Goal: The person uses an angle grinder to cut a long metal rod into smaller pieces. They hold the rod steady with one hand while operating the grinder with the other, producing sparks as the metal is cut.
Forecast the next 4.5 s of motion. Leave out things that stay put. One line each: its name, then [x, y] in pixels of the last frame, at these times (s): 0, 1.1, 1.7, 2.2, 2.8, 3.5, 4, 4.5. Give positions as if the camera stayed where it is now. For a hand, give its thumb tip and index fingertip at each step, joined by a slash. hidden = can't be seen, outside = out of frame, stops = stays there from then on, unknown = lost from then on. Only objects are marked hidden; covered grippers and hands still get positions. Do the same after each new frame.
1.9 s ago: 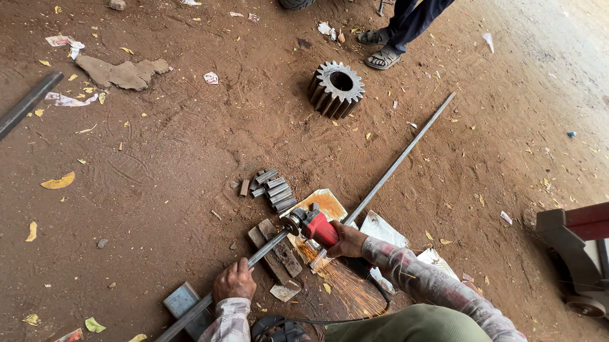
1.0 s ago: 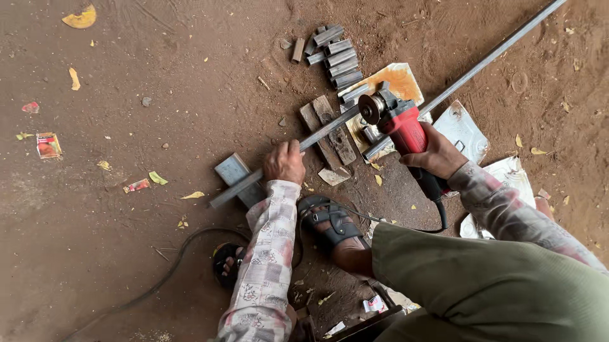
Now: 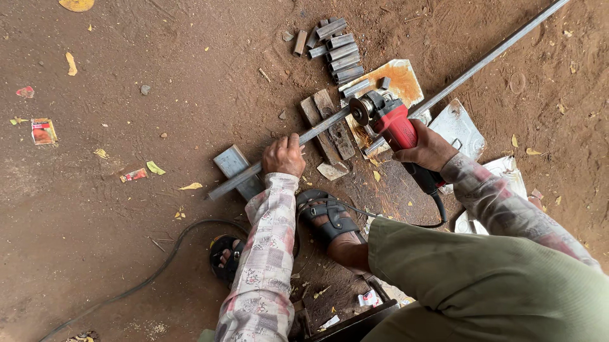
red and black angle grinder: [398, 128] [395, 122] [395, 120] [395, 121] [402, 122] outside outside outside
square metal rod: [284, 150] [284, 151] [283, 149] [283, 150] [282, 143] [280, 226] stops
left hand: [297, 143]/[292, 133] [293, 143]/[291, 134] [292, 142]/[291, 133] [292, 141]/[291, 132] [296, 137]/[291, 132] [130, 215]/[120, 185] outside unknown
right hand: [395, 159]/[401, 126] [392, 153]/[397, 121] [392, 152]/[396, 122] [390, 151]/[395, 119] [399, 146]/[401, 122] outside/[574, 106] outside [571, 244]/[589, 191]

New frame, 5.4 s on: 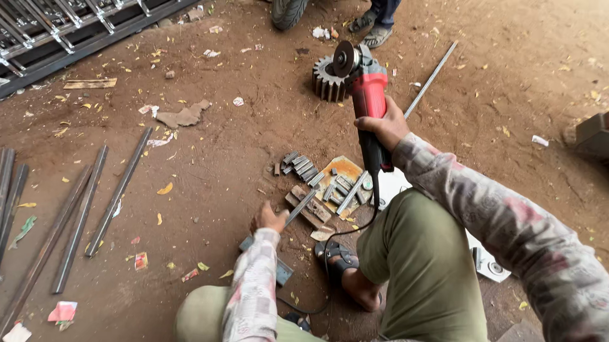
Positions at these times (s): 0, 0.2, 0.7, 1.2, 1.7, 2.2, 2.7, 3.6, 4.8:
red and black angle grinder: [369, 106] [366, 104] [351, 99] [347, 99] [334, 138] [337, 156] [338, 162] [336, 168] [331, 163]
square metal rod: [281, 225] [281, 222] [278, 225] [282, 191] [283, 199] [282, 193] [281, 191] [280, 197] [281, 198]
left hand: [287, 212]/[267, 196] [293, 227]/[281, 208] [288, 212]/[286, 202] [289, 195]/[284, 181] [287, 192]/[288, 185] [284, 187]/[284, 182] [288, 193]/[286, 191] [292, 191]/[289, 192] [293, 193]/[289, 193]
right hand: [358, 123]/[370, 102] [353, 120]/[368, 97] [340, 115]/[353, 92] [343, 105]/[346, 99] [332, 151]/[335, 133] [337, 171]/[340, 155] [340, 175]/[340, 159] [339, 182]/[340, 163] [336, 178]/[337, 163]

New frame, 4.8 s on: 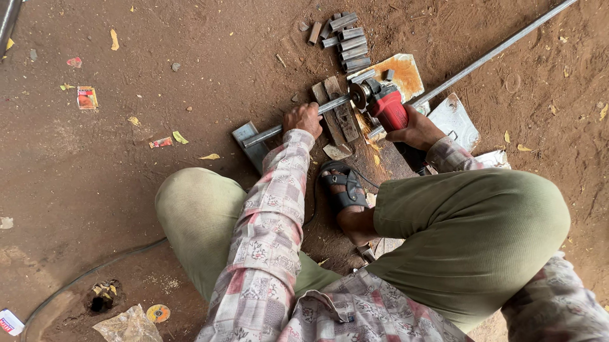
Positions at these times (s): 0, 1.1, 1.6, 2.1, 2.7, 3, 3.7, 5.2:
right hand: [387, 139]/[396, 113] [385, 136]/[394, 109] [386, 135]/[396, 108] [385, 136]/[396, 109] [384, 132]/[393, 105] [388, 129]/[395, 103] [384, 137]/[397, 108] [389, 127]/[398, 100]

